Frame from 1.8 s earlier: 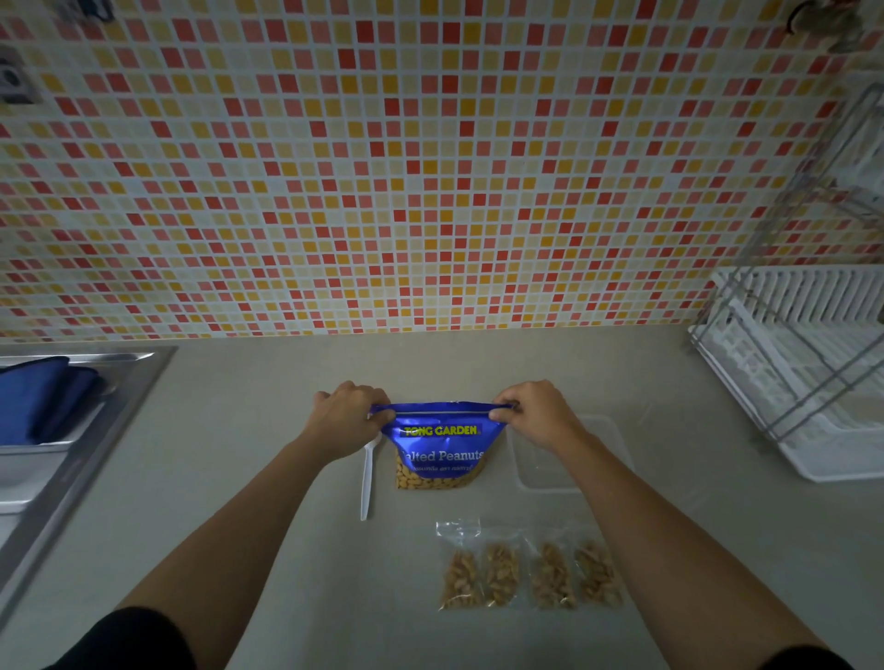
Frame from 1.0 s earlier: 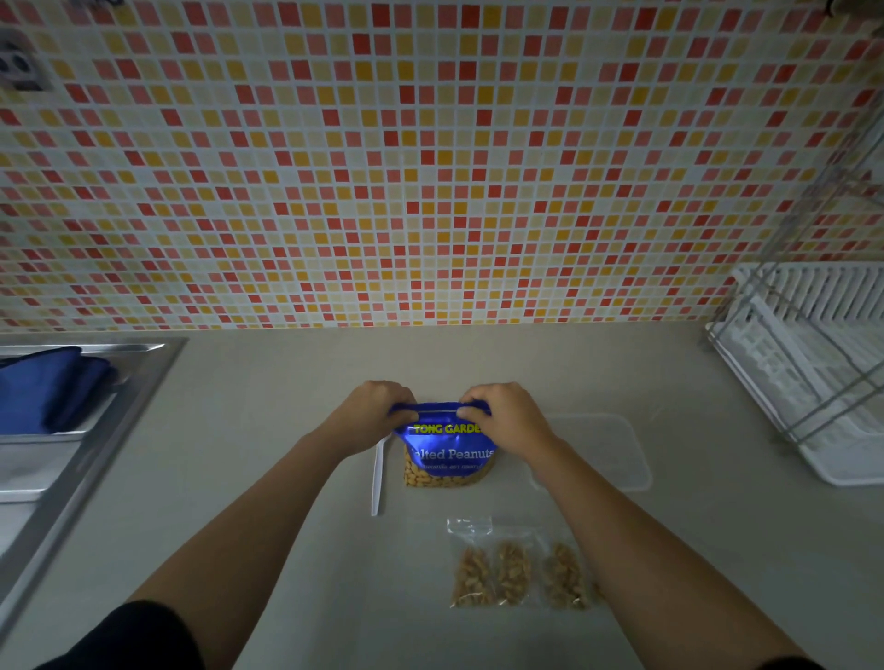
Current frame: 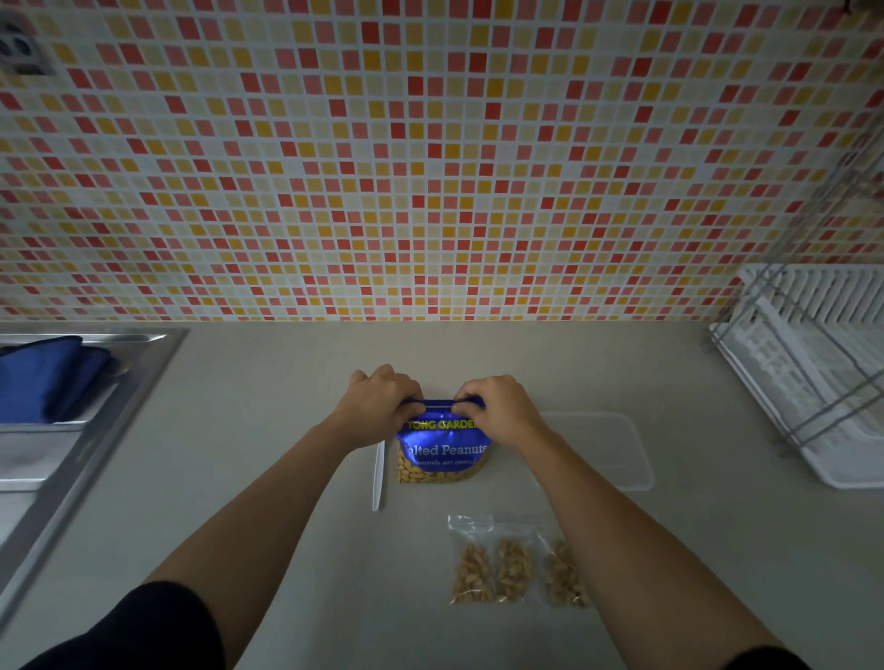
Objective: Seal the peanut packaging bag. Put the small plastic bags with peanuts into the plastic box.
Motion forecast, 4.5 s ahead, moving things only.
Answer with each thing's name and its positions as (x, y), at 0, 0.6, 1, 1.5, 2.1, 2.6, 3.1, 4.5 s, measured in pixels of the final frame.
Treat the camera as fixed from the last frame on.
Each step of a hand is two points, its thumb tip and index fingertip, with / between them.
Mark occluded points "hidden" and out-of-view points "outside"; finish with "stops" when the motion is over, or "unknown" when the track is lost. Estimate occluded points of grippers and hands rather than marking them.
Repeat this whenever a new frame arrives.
small clear bag of peanuts: (472, 565) (472, 565) (472, 565) (471, 563) (467, 554) (467, 567) (467, 559) (421, 561)
left hand: (421, 399)/(418, 397) (393, 407)/(396, 397) (410, 423)/(397, 400) (442, 520)/(442, 514) (458, 517)/(457, 514) (467, 522)/(467, 527) (447, 517)/(440, 524) (490, 534)/(495, 525)
right hand: (456, 406)/(455, 405) (487, 407)/(479, 403) (497, 427)/(504, 406) (484, 514)/(486, 498) (480, 517)/(479, 510) (476, 520)/(471, 521) (480, 514)/(478, 518) (509, 524)/(510, 519)

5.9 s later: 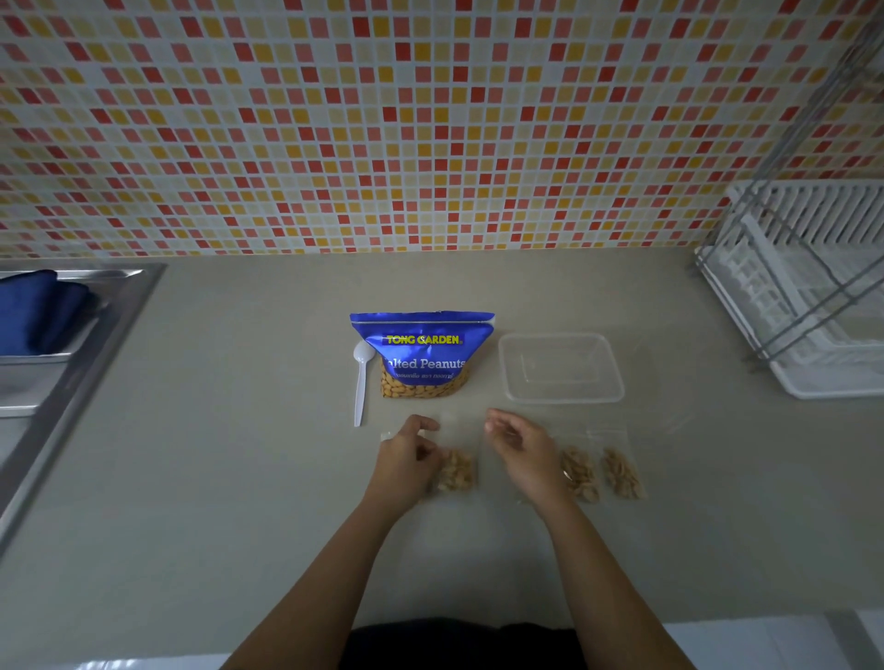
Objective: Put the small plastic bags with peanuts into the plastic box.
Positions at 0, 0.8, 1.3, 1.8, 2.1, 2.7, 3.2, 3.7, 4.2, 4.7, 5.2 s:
small clear bag of peanuts: hidden (539, 475) (535, 466) (548, 466) (546, 468) (551, 459) (549, 461) (547, 463) (547, 459) (539, 459) (510, 467)
left hand: (441, 451)/(436, 433) (515, 440)/(495, 433) (509, 444)/(513, 443) (525, 436)/(528, 438) (523, 434)/(524, 436) (506, 424)/(501, 433) (501, 431)/(508, 435) (506, 431)/(505, 439) (510, 431)/(504, 441) (514, 458)/(502, 448) (482, 452)/(454, 444)
right hand: (490, 427)/(489, 416) (542, 454)/(546, 434) (540, 435)/(537, 434) (536, 430)/(532, 433) (532, 428)/(531, 432) (539, 415)/(539, 421) (535, 421)/(534, 431) (530, 425)/(529, 434) (528, 422)/(528, 426) (531, 421)/(529, 430) (570, 438)/(561, 430)

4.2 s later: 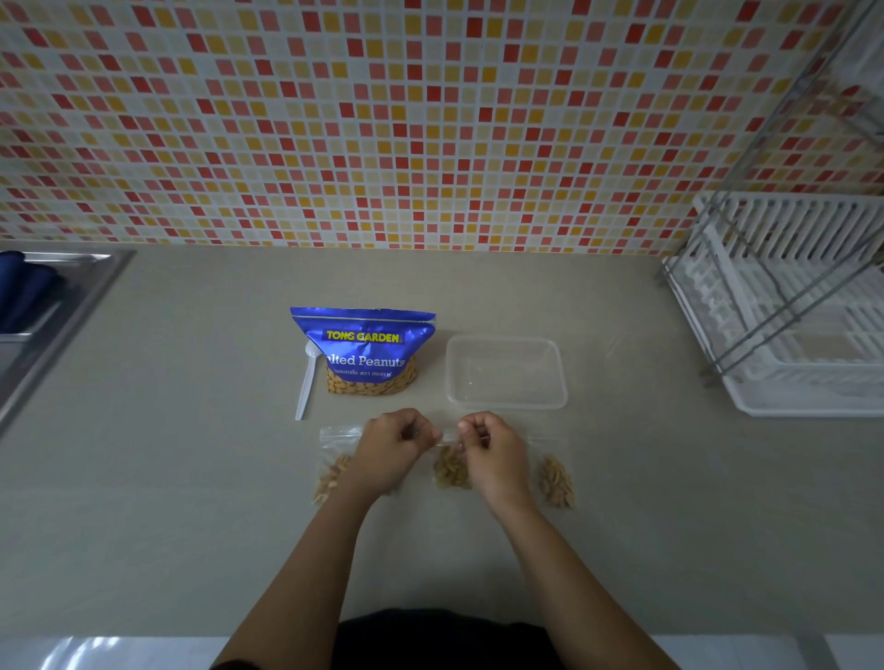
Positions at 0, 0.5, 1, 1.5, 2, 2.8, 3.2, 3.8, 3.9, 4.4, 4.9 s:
small clear bag of peanuts: (452, 461) (445, 460) (421, 467) stops
small clear bag of peanuts: hidden hidden (496, 491) (511, 477) (507, 474) (504, 471) (507, 464) (469, 468) (469, 467) (459, 468) (459, 468)
small clear bag of peanuts: (555, 475) (555, 475) (555, 475) hidden hidden hidden hidden hidden (555, 468) (533, 472) (505, 480)
left hand: (438, 432)/(429, 441) (439, 459)/(430, 449) (414, 451)/(389, 442) (502, 455)/(484, 435) (500, 454)/(492, 445) (495, 447)/(493, 451) (482, 440)/(478, 448) (460, 470)/(456, 461) (456, 468)/(447, 455) (452, 449)/(433, 439) (489, 445)/(494, 447)
right hand: (460, 424)/(459, 428) (465, 423)/(459, 432) (504, 442)/(497, 434) (531, 476)/(529, 452) (539, 458)/(534, 445) (512, 440)/(508, 443) (524, 433)/(520, 437) (547, 456)/(544, 436) (557, 468)/(557, 445) (524, 475)/(526, 457) (520, 438)/(514, 430)

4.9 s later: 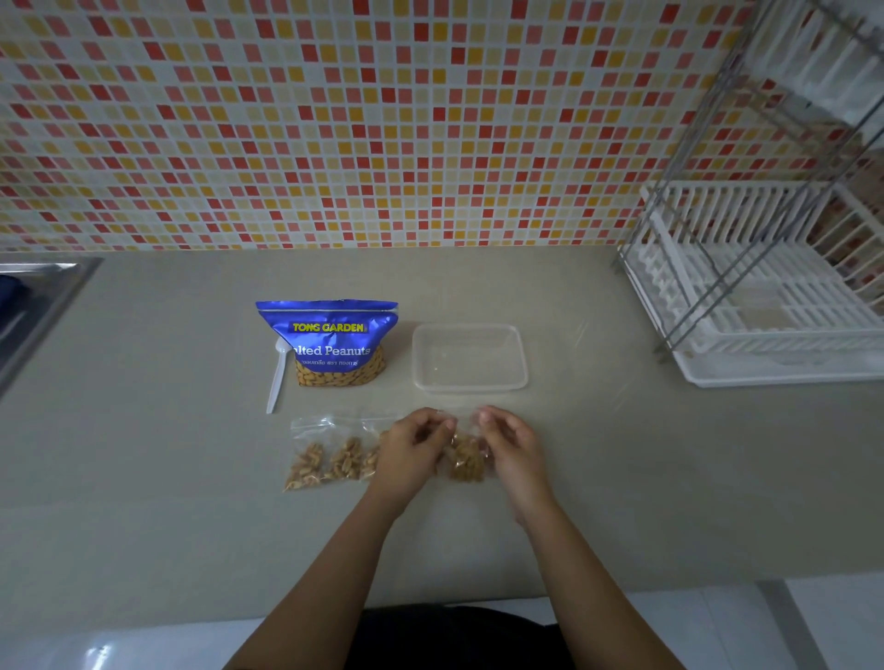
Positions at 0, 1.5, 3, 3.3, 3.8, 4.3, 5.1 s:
small clear bag of peanuts: (374, 453) (374, 453) (374, 453) (374, 453) (374, 453) (399, 450) (436, 444)
small clear bag of peanuts: (425, 447) (425, 447) (425, 447) (425, 447) (425, 447) (425, 447) (464, 447)
small clear bag of peanuts: (467, 453) (463, 453) (460, 449) (460, 449) (460, 449) (460, 449) (495, 451)
clear plastic box lid: (470, 358) (470, 358) (489, 350) (535, 372) (571, 386) stops
left hand: (451, 422)/(456, 424) (447, 447)/(440, 442) (430, 378)/(422, 361) (433, 361)/(418, 346) (413, 371)/(404, 349) (411, 460)/(409, 449) (452, 436)/(419, 450)
right hand: (481, 415)/(476, 408) (481, 450)/(481, 425) (536, 379)/(552, 365) (570, 410)/(592, 361) (575, 431)/(611, 404) (475, 461)/(467, 438) (496, 475)/(492, 447)

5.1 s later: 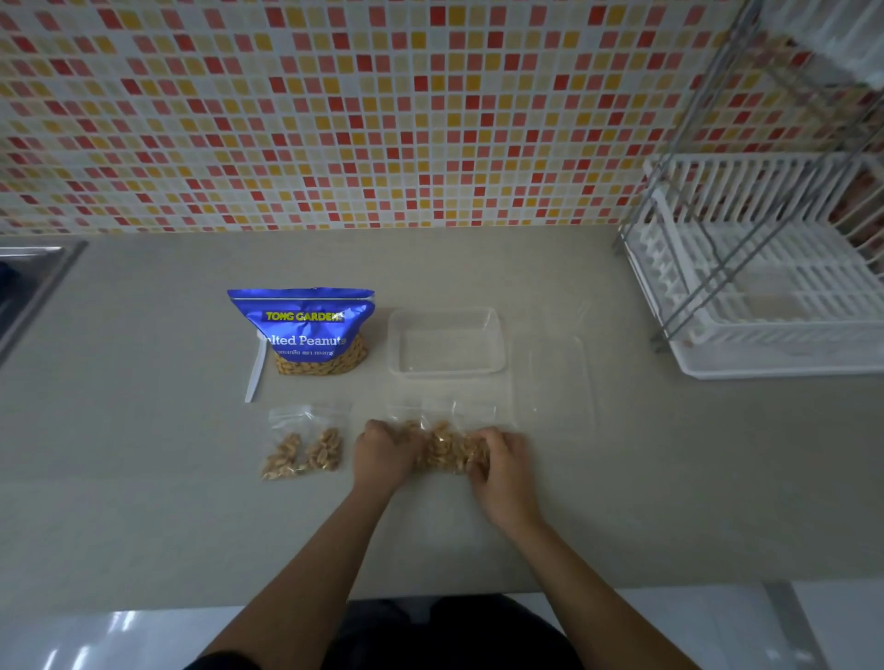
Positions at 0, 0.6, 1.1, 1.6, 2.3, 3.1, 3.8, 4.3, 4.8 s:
small clear bag of peanuts: (283, 449) (283, 449) (283, 449) (283, 449) (293, 451) (410, 356) (432, 357) stops
small clear bag of peanuts: (325, 443) (325, 443) hidden hidden (320, 446) (470, 364) stops
small clear bag of peanuts: (412, 438) (424, 413) (430, 348) (423, 355) (412, 357) hidden hidden hidden hidden
small clear bag of peanuts: (442, 441) (451, 414) (449, 346) (438, 354) (441, 359) (441, 359) hidden hidden hidden
small clear bag of peanuts: (474, 445) (480, 415) (469, 344) (454, 355) (459, 359) hidden hidden hidden hidden
clear plastic box lid: (552, 384) (552, 384) hidden hidden hidden hidden (549, 370) (558, 359) (485, 351)
left hand: (430, 429)/(397, 442) (435, 410)/(422, 419) (434, 342)/(431, 347) (409, 344)/(399, 352) (286, 447)/(275, 430) (403, 362)/(403, 336) (406, 364)/(398, 353) (404, 372)/(391, 347) (419, 340)/(420, 332)
right hand: (474, 469)/(471, 441) (482, 422)/(485, 389) (475, 354)/(471, 333) (463, 354)/(464, 338) (319, 453)/(331, 423) (486, 380)/(476, 348) (517, 402)/(548, 375) (552, 397)/(589, 371) (541, 343)/(553, 334)

